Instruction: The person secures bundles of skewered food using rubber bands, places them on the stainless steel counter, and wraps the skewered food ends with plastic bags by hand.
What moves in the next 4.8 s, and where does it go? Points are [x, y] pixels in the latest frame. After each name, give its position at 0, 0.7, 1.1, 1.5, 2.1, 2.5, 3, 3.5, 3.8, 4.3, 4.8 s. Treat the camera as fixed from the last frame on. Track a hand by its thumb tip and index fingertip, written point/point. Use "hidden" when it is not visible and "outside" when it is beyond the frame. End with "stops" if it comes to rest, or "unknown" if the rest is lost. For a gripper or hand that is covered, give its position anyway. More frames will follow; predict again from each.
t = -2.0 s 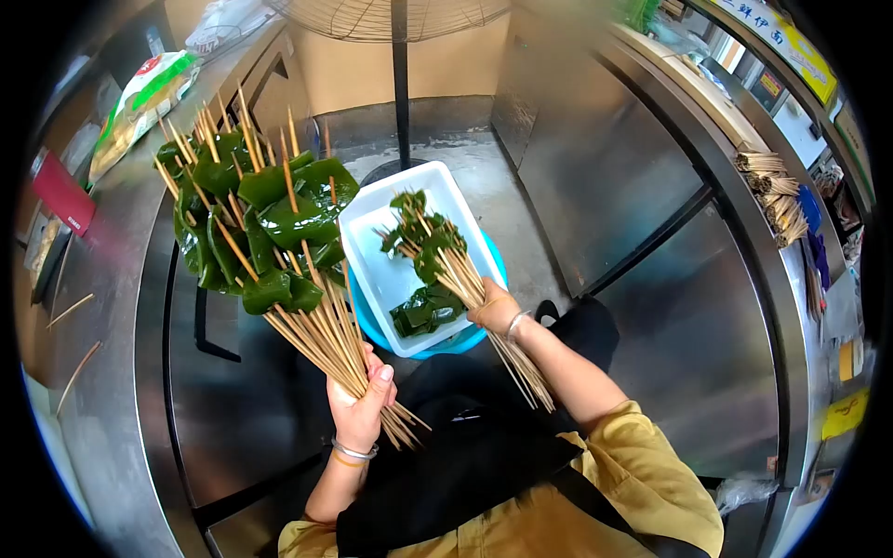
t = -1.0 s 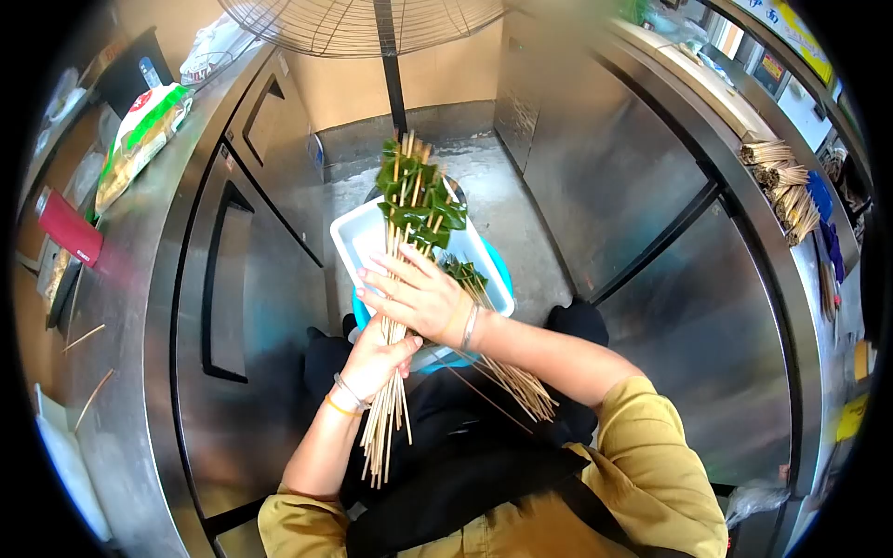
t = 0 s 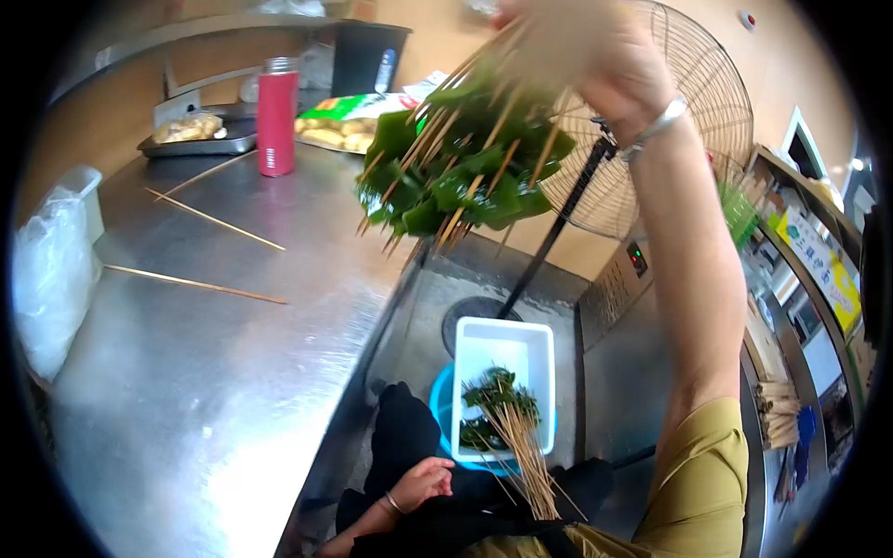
large bundle of kelp skewers: [491, 98] [318, 127] [313, 125] [308, 98] [293, 101] [355, 84] [373, 107] [406, 78] [430, 82] [343, 76] [342, 78]
left hand: [443, 472]/[452, 466] [432, 469]/[446, 464] [432, 471]/[446, 466] [424, 471]/[438, 463] [428, 469]/[441, 462] [431, 478]/[440, 467] [449, 470]/[455, 455] outside [511, 74]/[463, 9] outside [392, 2]/[371, 1]
right hand: outside [305, 43]/[302, 50] [283, 73]/[301, 49] [287, 37]/[292, 28] [264, 37]/[275, 42] [338, 8]/[355, 20] [348, 37]/[371, 37] [365, 50]/[375, 32] [390, 58]/[401, 19] [340, 195]/[371, 109] [403, 94]/[429, 53]

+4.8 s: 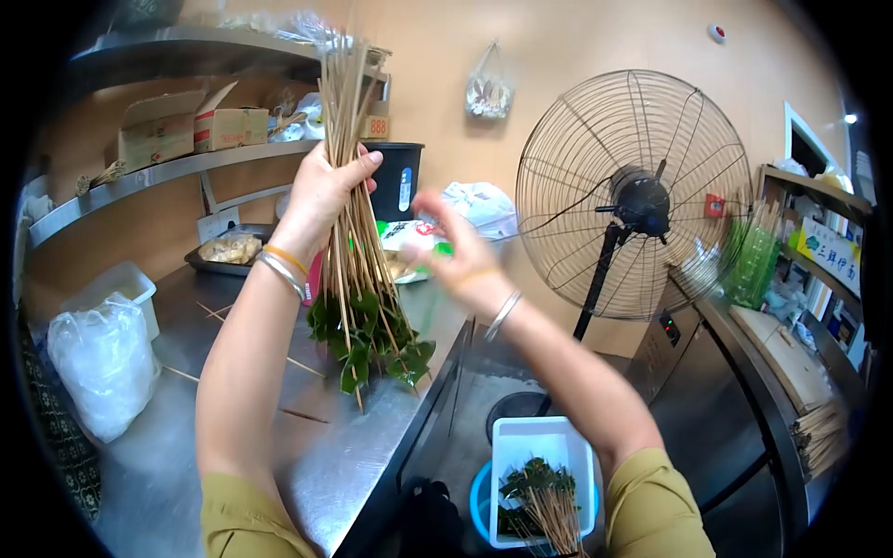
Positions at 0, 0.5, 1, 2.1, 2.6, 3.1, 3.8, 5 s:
large bundle of kelp skewers: [352, 230] [365, 222] [371, 229] [375, 257] [343, 274] [282, 240] [332, 260] [633, 424]
left hand: [381, 155]/[365, 153] [406, 183]/[396, 167] [397, 181]/[392, 164] [427, 176]/[411, 172] [326, 126]/[322, 135] [318, 110]/[307, 116] [342, 154]/[335, 158] [632, 488]/[631, 485]
right hand: [399, 251]/[423, 197] [297, 2]/[339, 6] outside/[338, 13] [371, 60]/[384, 6] [551, 163]/[528, 145] [472, 410]/[466, 397] [423, 396]/[422, 391] [609, 502]/[618, 487]

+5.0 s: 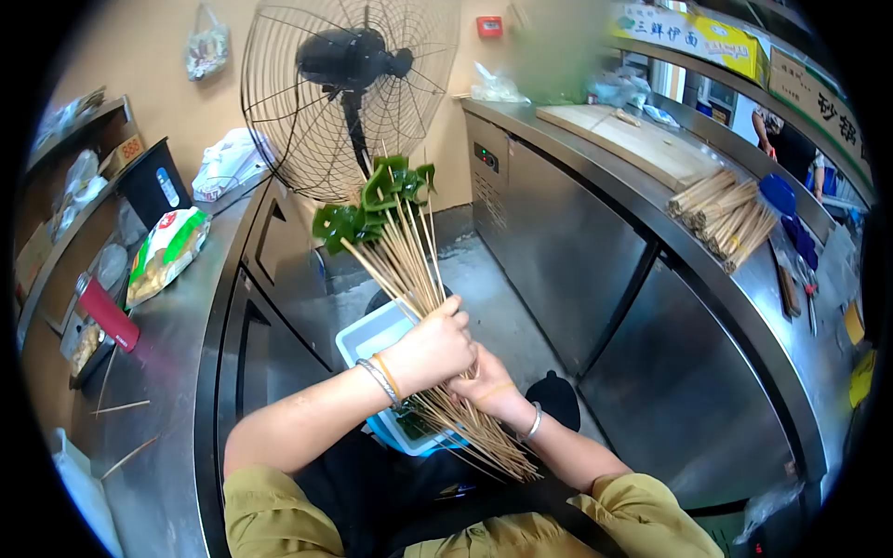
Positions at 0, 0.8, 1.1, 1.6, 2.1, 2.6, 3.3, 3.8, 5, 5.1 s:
large bundle of kelp skewers: [416, 286] [388, 325] [365, 363] [421, 359] [422, 363] [422, 367] [419, 373] [417, 378] [458, 360] [457, 361]
left hand: [454, 359]/[451, 356] [430, 373]/[424, 368] [414, 414]/[413, 415] [444, 424]/[450, 419] [458, 419]/[457, 416] [462, 426]/[458, 422] [457, 433]/[453, 420] [457, 434]/[449, 431] [469, 442]/[476, 408] [472, 435]/[478, 422]
right hand: [445, 381]/[449, 360] [413, 421]/[423, 383] [434, 400]/[435, 382] [439, 363]/[439, 361] [454, 362]/[472, 338] [437, 369]/[445, 364] [433, 381]/[444, 378] [442, 379]/[457, 365] [437, 398]/[435, 369] [439, 403]/[431, 383]

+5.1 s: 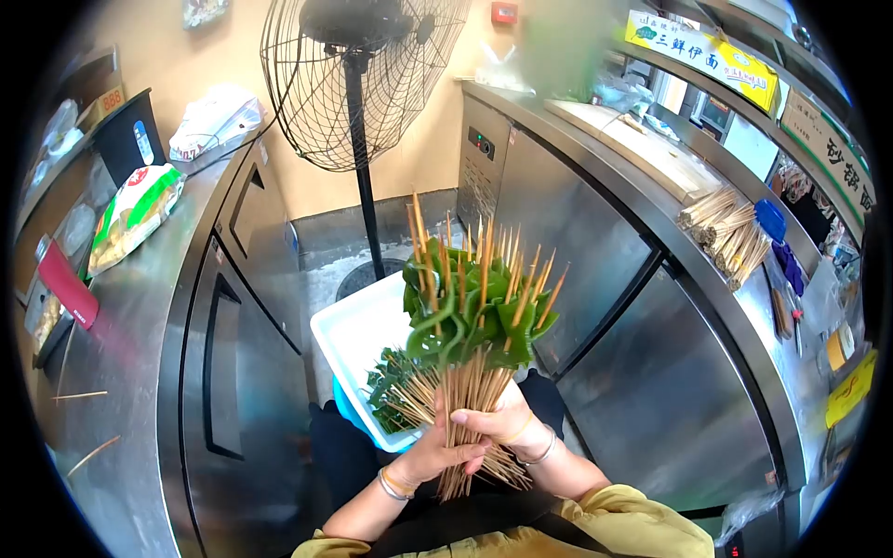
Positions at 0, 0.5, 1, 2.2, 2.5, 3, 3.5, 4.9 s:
large bundle of kelp skewers: [470, 363] [434, 333] [455, 350] [467, 364] [468, 362] [485, 367] [409, 344] [413, 336]
left hand: [481, 445]/[484, 430] [452, 397]/[436, 384] [466, 418]/[445, 403] [461, 425]/[438, 408] [460, 428]/[436, 406] [462, 431]/[442, 399] [435, 431]/[456, 390] [441, 402]/[443, 404]
right hand: [455, 412]/[443, 388] [578, 296]/[605, 227] [434, 281]/[413, 204] [466, 258]/[482, 235] [467, 253]/[475, 231] [461, 184]/[452, 136] [553, 126]/[508, 125] [402, 405]/[418, 308]

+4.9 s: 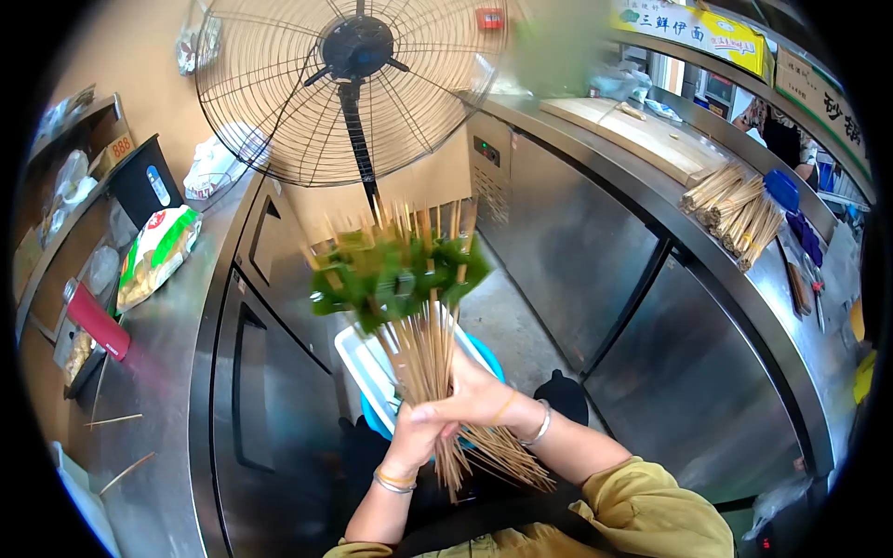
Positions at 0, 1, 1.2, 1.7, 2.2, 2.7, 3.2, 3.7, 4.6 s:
large bundle of kelp skewers: [419, 346] [371, 360] [377, 360] [375, 357] [376, 367] [357, 372] [377, 385] [383, 384] [382, 380]
left hand: [451, 407]/[453, 409] [407, 365]/[414, 372] [403, 365]/[412, 372] [421, 363]/[415, 375] [425, 379]/[416, 391] [408, 386]/[406, 393] [407, 396]/[409, 396] [418, 407]/[423, 405] [423, 413]/[423, 396]
right hand: [408, 411]/[419, 320] [419, 446]/[415, 424] [424, 450]/[426, 438] [433, 438]/[434, 401] [437, 448]/[440, 423] [441, 445]/[439, 425] [452, 449]/[439, 444] [466, 455]/[451, 446] [460, 463]/[446, 453]

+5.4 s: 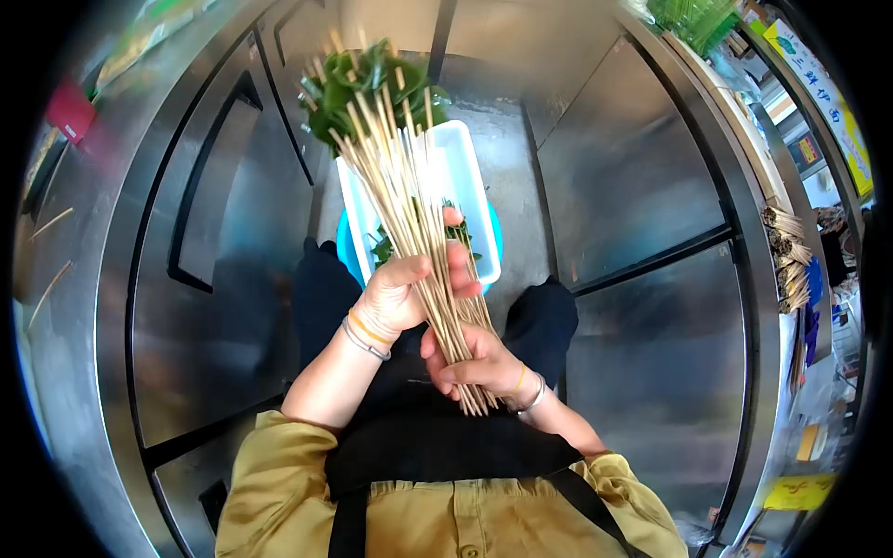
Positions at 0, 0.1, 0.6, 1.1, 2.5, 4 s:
large bundle of kelp skewers: [412, 223] [421, 217] [411, 217] [386, 193] [409, 197] [457, 274]
left hand: [427, 251]/[463, 214] [438, 247]/[460, 220] [441, 219]/[451, 211] [434, 208]/[431, 210] [451, 229]/[455, 226] [510, 337]/[506, 329]
right hand: [440, 376]/[425, 350] [440, 372]/[421, 346] [444, 360]/[419, 337] [450, 328]/[457, 299] [420, 345]/[426, 339] [518, 386]/[508, 374]

